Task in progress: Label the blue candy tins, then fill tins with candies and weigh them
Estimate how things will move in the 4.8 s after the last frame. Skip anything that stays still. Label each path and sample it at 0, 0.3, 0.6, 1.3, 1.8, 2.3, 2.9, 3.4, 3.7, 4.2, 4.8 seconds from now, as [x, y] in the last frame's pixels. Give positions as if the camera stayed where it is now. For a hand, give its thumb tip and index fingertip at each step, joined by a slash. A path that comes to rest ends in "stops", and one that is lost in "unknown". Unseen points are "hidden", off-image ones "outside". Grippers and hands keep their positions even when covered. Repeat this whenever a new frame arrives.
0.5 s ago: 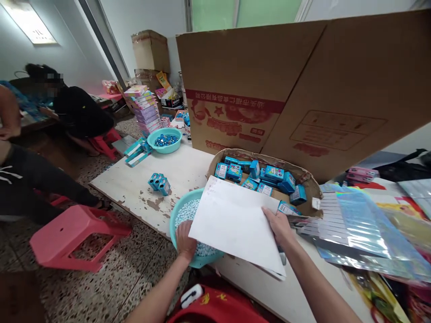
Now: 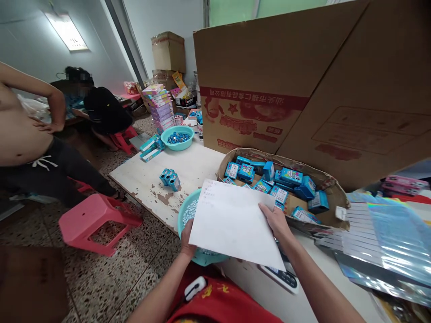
white paper with handwritten notes: [233, 222] [231, 225] [228, 225] [229, 226] [228, 229] [226, 232] stops
right hand: [260, 205]/[259, 205] [252, 203]/[252, 205] [244, 203]/[245, 206] [244, 202]/[245, 207] [241, 203]/[242, 208] [238, 206]/[239, 208] stops

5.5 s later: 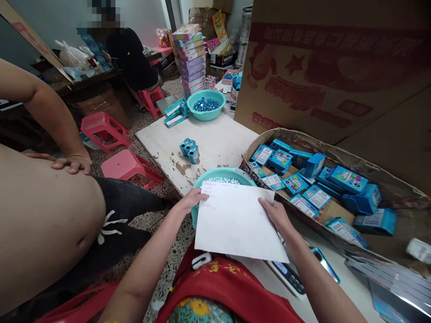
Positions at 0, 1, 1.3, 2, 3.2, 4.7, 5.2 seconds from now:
white paper with handwritten notes: [238, 220] [237, 219] [237, 218] [237, 219] [237, 218] [234, 206] [239, 218]
left hand: [210, 198]/[211, 197] [211, 197]/[212, 196] [211, 197]/[212, 196] [209, 199]/[211, 198] [207, 211]/[211, 203] unknown

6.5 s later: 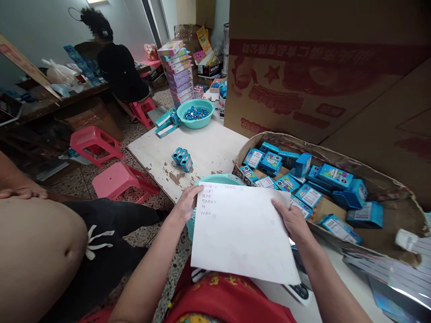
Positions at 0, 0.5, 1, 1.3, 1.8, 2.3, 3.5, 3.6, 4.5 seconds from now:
left hand: [205, 187]/[206, 191] [207, 192]/[207, 196] [208, 197]/[209, 198] [207, 200]/[209, 200] [206, 203]/[208, 203] [207, 205]/[208, 204] [209, 206]/[210, 204] [209, 206]/[210, 205] [207, 214]/[211, 206]
right hand: [271, 201]/[272, 209] [271, 201]/[270, 206] [265, 201]/[265, 207] [263, 202]/[263, 204] stops

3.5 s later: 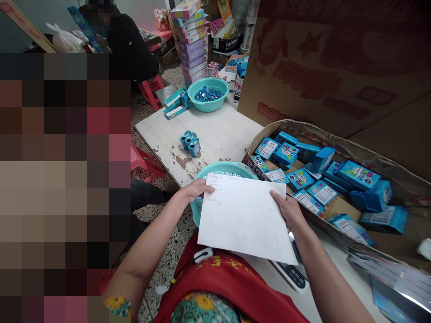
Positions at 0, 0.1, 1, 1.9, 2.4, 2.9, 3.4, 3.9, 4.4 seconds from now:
white paper with handwritten notes: [245, 215] [245, 215] [244, 213] [241, 214] [240, 214] [239, 214] [238, 213] [237, 213] [236, 203]
left hand: [216, 192]/[217, 190] [216, 192]/[218, 191] [214, 199]/[218, 193] [216, 191]/[219, 186] [218, 188]/[218, 184] [217, 188]/[218, 183] [215, 183]/[216, 181] [214, 177]/[215, 178] [210, 173]/[211, 173]
right hand: [270, 193]/[269, 195] [270, 193]/[270, 196] [270, 193]/[269, 196] [267, 193]/[267, 196] [265, 192]/[265, 195] [265, 192]/[264, 195] [264, 191]/[263, 194] [263, 192]/[262, 195] [261, 195]/[259, 196]

